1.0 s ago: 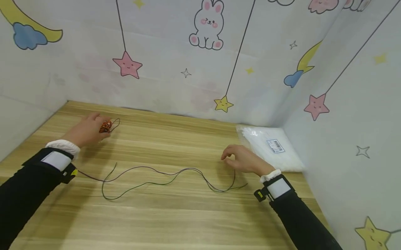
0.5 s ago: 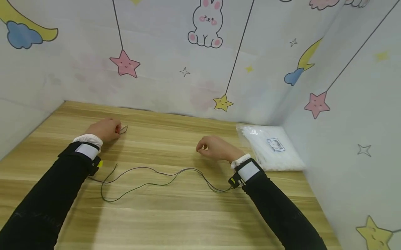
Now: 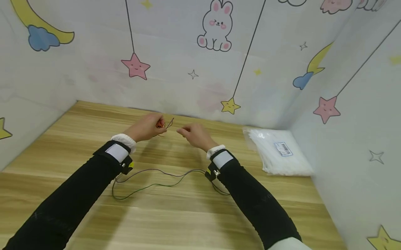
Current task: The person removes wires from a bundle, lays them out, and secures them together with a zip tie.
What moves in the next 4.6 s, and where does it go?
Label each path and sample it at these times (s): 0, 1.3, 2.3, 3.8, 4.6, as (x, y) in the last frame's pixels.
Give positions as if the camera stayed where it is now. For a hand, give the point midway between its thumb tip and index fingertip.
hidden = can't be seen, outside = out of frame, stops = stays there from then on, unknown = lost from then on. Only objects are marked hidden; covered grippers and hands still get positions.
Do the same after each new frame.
tangled bundle of colored wires: (162, 124) (144, 130) (146, 142) (133, 130) (128, 129)
purple wire: hidden (180, 130) (176, 137) (183, 122) (185, 125)
left hand: (161, 129) (148, 129) (163, 126) (135, 125) (125, 121)
right hand: (175, 132) (210, 129) (195, 129) (230, 125) (244, 131)

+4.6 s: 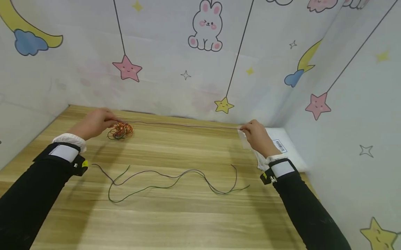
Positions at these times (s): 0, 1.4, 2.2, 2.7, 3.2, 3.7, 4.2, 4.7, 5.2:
purple wire: (179, 125) (173, 155) (171, 162) (170, 166) (169, 172) (168, 176) (169, 181) (168, 189) (168, 193)
left hand: (117, 123) (97, 153) (93, 161) (92, 165) (89, 171) (90, 175) (94, 179) (96, 182) (102, 174)
right hand: (238, 130) (244, 157) (245, 163) (245, 167) (245, 173) (243, 176) (241, 179) (237, 182) (233, 179)

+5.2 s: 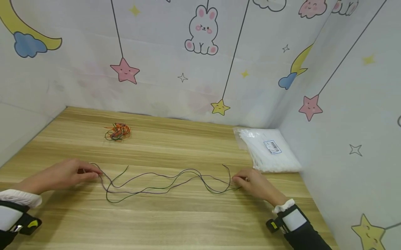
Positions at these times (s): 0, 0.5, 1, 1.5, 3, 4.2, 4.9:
tangled bundle of colored wires: (117, 132) (117, 132) (117, 132) hidden (168, 128) (148, 130) (140, 129)
purple wire: (165, 192) (168, 200) stops
orange wire: hidden hidden hidden hidden (180, 125) (189, 121) (191, 120)
left hand: (100, 174) (99, 171) (114, 129) (130, 124) (172, 127) (163, 120) (146, 117)
right hand: (229, 179) (227, 174) (223, 158) (216, 151) (179, 126) (217, 119) (236, 119)

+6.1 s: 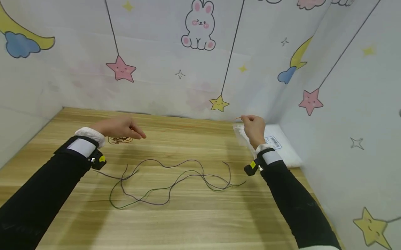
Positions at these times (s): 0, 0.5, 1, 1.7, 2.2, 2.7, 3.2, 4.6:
tangled bundle of colored wires: (120, 139) (129, 134) stops
orange wire: (197, 132) (201, 145) (191, 139) (189, 114) (191, 125) (182, 136) (177, 148) (173, 166)
left hand: (143, 136) (138, 134) (184, 109) (185, 114) (147, 120) (124, 132) (108, 146) (99, 166)
right hand: (237, 118) (234, 114) (216, 105) (214, 124) (233, 133) (237, 143) (237, 154) (238, 165)

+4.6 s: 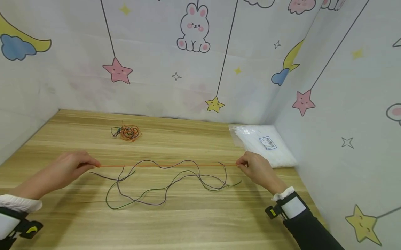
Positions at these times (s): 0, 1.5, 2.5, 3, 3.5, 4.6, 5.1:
tangled bundle of colored wires: (127, 133) (127, 133) (127, 133) (127, 133) (127, 133) (139, 131) (157, 128)
left hand: (95, 166) (98, 168) (101, 180) (103, 181) (106, 165) (137, 134) (155, 131)
right hand: (233, 165) (235, 166) (231, 173) (227, 177) (225, 175) (210, 154) (188, 141)

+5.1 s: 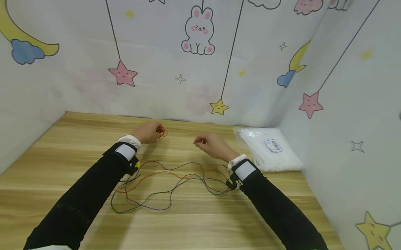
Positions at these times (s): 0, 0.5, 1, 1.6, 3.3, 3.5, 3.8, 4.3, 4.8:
tangled bundle of colored wires: (162, 131) (180, 137) (181, 134) (164, 136) (134, 136) (130, 141) (136, 146) (132, 139) (125, 137)
left hand: (159, 133) (179, 136) (184, 130) (171, 131) (139, 127) (142, 131) (148, 132) (140, 125) (140, 122)
right hand: (192, 144) (181, 137) (185, 134) (193, 130) (221, 128) (221, 127) (227, 126) stops

